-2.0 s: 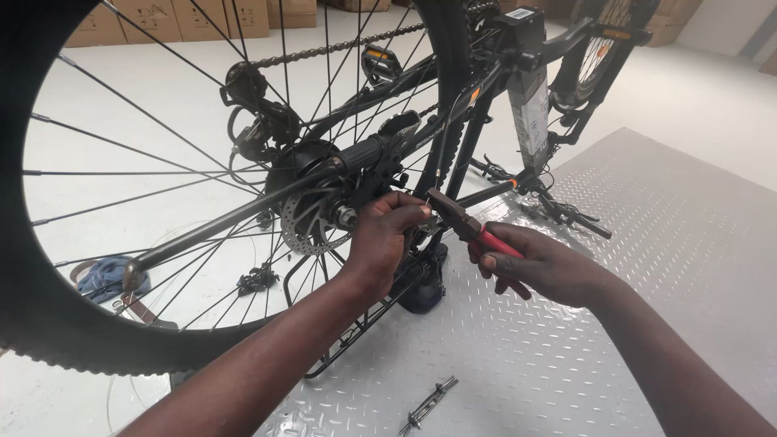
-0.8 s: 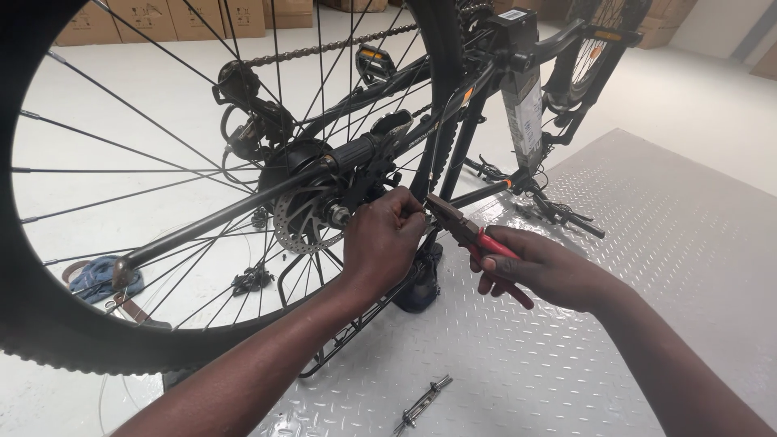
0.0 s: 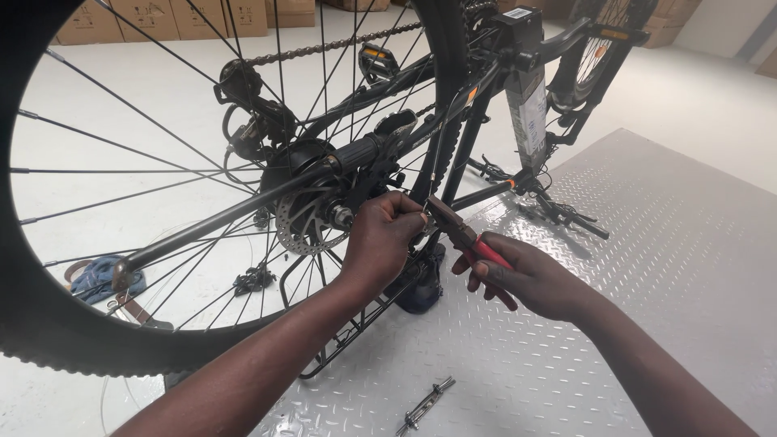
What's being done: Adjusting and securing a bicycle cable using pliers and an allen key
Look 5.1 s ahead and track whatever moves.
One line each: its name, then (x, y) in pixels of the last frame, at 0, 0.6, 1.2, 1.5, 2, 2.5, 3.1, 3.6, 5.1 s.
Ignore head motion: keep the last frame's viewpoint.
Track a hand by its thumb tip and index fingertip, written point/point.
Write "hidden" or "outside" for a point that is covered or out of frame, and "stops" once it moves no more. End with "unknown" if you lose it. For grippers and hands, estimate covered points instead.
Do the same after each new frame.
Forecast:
red-handled pliers: (471, 243) (468, 244) (468, 239) (465, 236) (461, 235) (466, 239) (477, 245) (473, 233) (452, 220)
left hand: (421, 220)/(431, 218) (426, 221)/(434, 219) (422, 222)/(431, 219) (419, 223)/(427, 221) (413, 220)/(424, 221) (416, 222)/(422, 223) (412, 210)/(422, 214) (413, 199)/(422, 201) (425, 213)/(429, 212)
right hand: (472, 265)/(469, 274) (476, 260)/(465, 273) (472, 260)/(474, 276) (472, 258)/(474, 270) (472, 262)/(475, 257) (469, 261)/(472, 267) (487, 264)/(472, 270) (470, 258)/(467, 258) (444, 237)/(450, 235)

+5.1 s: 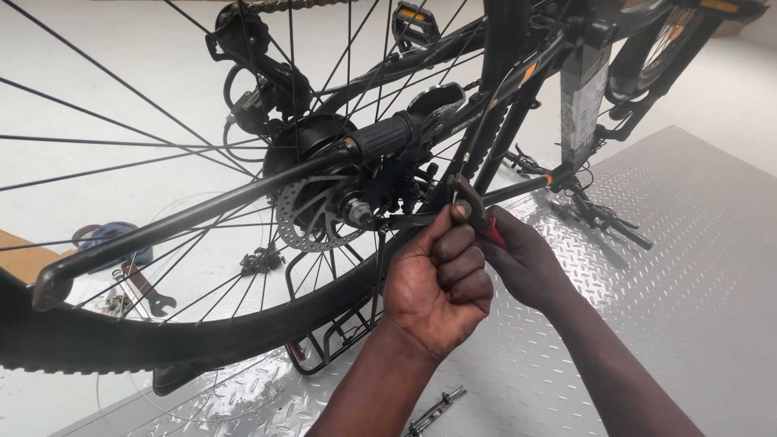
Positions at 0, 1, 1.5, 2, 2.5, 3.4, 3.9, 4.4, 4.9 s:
red-handled pliers: (482, 220) (478, 226) (470, 226) (484, 234) (498, 238) (493, 236) (477, 233) (480, 248) (516, 284)
thin bicycle brake cable: (461, 172) (456, 182) (441, 195) (458, 190) (460, 188) (452, 187) (444, 187) (448, 186) (460, 186)
left hand: (451, 211)/(457, 210) (448, 217)/(453, 226) (444, 219)/(451, 221) (444, 224)/(452, 231) (447, 226)/(455, 233) (445, 228)/(453, 229) (437, 226)/(443, 226) (437, 233)/(449, 231) (466, 236)/(475, 251)
right hand: (471, 239)/(477, 236) (472, 243)/(483, 248) (472, 246)/(473, 238) (481, 253)/(491, 259) (497, 262)/(502, 266) (510, 264)/(506, 252) (495, 256)/(481, 230) (490, 271)/(478, 261) (526, 306)/(519, 312)

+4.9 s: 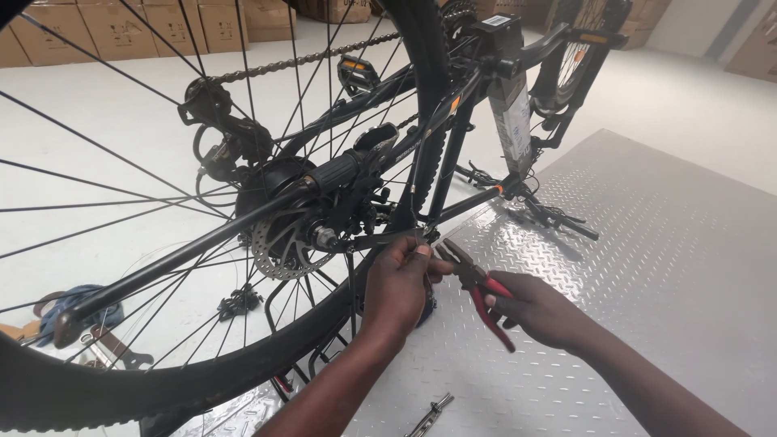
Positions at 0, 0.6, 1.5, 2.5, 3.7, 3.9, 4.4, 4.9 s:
red-handled pliers: (476, 282) (459, 378) (462, 370) (465, 251) (470, 289) (460, 290) (516, 264) (498, 268)
thin bicycle brake cable: (414, 204) (408, 201) (427, 195) (437, 195) (449, 197) (437, 198) (448, 195) (451, 199)
left hand: (425, 245)/(434, 257) (423, 252)/(433, 242) (432, 270)/(440, 261) (437, 282)/(445, 284) (442, 162)/(455, 165) (432, 161)/(446, 166) (449, 163)/(458, 166) (451, 166)/(456, 168)
right hand: (487, 299)/(483, 306) (472, 390)/(465, 392) (473, 412)/(465, 400) (464, 298)/(473, 272) (469, 315)/(457, 318) (454, 316)/(438, 319) (511, 317)/(518, 269) (494, 338)/(497, 282)

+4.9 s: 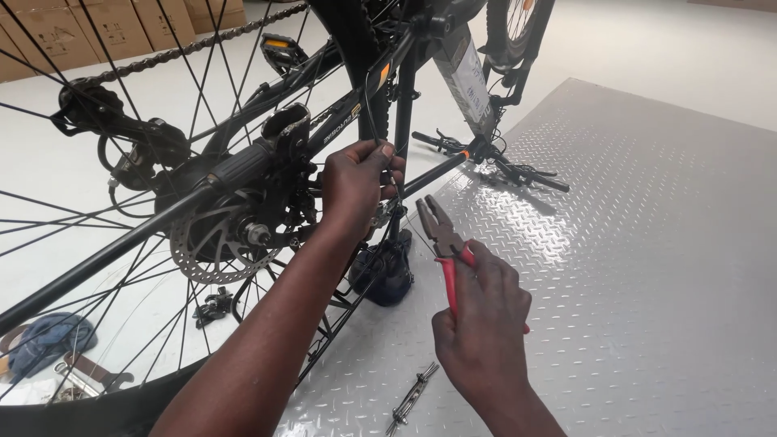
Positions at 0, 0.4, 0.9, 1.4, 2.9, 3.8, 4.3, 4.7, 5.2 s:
red-handled pliers: (449, 248) (428, 234) (424, 235) (420, 272) (464, 348) (413, 238) (408, 243) (411, 271) (407, 271)
thin bicycle brake cable: (395, 182) (391, 181) (392, 181) (390, 186) (384, 193) (379, 181) (379, 179) (382, 184) (383, 185)
left hand: (389, 148)/(396, 149) (390, 147)/(397, 150) (389, 146)/(397, 151) (387, 146)/(396, 151) (380, 142)/(386, 146) (373, 142)/(380, 150) (372, 139)/(380, 143) (378, 144)/(389, 149) (380, 142)/(392, 150)
right hand: (452, 320)/(450, 262) (440, 294)/(436, 246) (429, 258)/(438, 254) (440, 278)/(446, 315) (459, 389)/(449, 366) (435, 281)/(430, 256) (402, 275)/(425, 278) (437, 278)/(430, 308) (432, 282)/(425, 312)

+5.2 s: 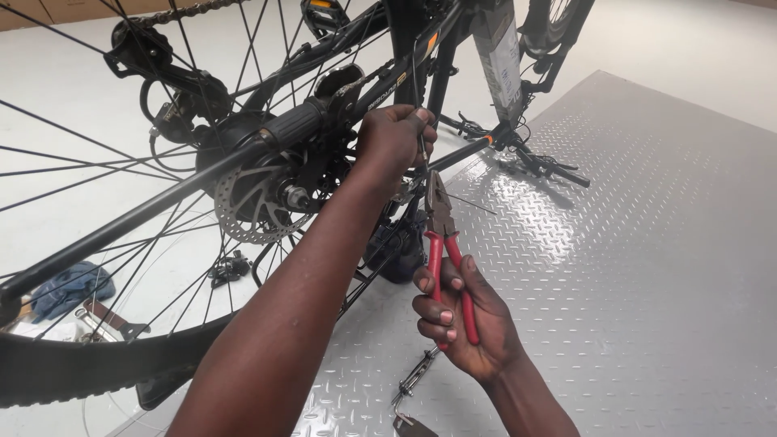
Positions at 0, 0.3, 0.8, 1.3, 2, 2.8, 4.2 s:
red-handled pliers: (443, 245) (434, 316) (448, 318) (465, 322) (474, 334) (479, 344) (427, 223)
thin bicycle brake cable: (425, 155) (420, 165) (420, 163) (422, 161) (405, 180) (371, 141) (404, 153)
left hand: (424, 112)/(436, 121) (420, 115)/(433, 124) (420, 114)/(431, 121) (424, 114)/(433, 121) (414, 151)/(422, 159) (378, 137)/(400, 151) (410, 236)/(408, 205)
right hand: (467, 258)/(458, 287) (453, 332)/(446, 359) (459, 341)/(426, 334) (475, 349)/(445, 337) (480, 356)/(453, 345) (488, 367)/(458, 354) (424, 270)/(426, 238)

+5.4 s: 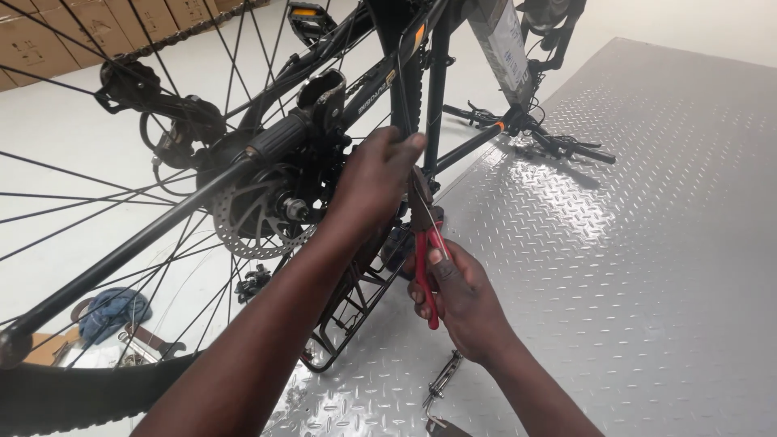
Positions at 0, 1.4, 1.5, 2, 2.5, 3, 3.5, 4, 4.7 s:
red-handled pliers: (426, 233) (515, 249) (514, 238) (463, 217) (453, 218) (452, 239) (440, 250) (469, 222) (453, 213)
thin bicycle brake cable: (412, 168) (432, 153) (434, 154) (436, 159) (432, 158) (428, 159) (418, 160) (427, 162) (424, 153)
left hand: (420, 135)/(394, 128) (442, 127)/(437, 129) (447, 129)/(437, 133) (446, 133)/(436, 138) (441, 131)/(435, 142) (434, 125)/(434, 137) (426, 124)/(427, 136) stops
right hand: (433, 251)/(413, 257) (492, 290)/(501, 256) (493, 287)/(506, 253) (462, 264)/(467, 224) (446, 251)/(461, 243) (477, 253)/(464, 271) (452, 277)/(414, 257) (471, 277)/(473, 230) (455, 262)/(460, 222)

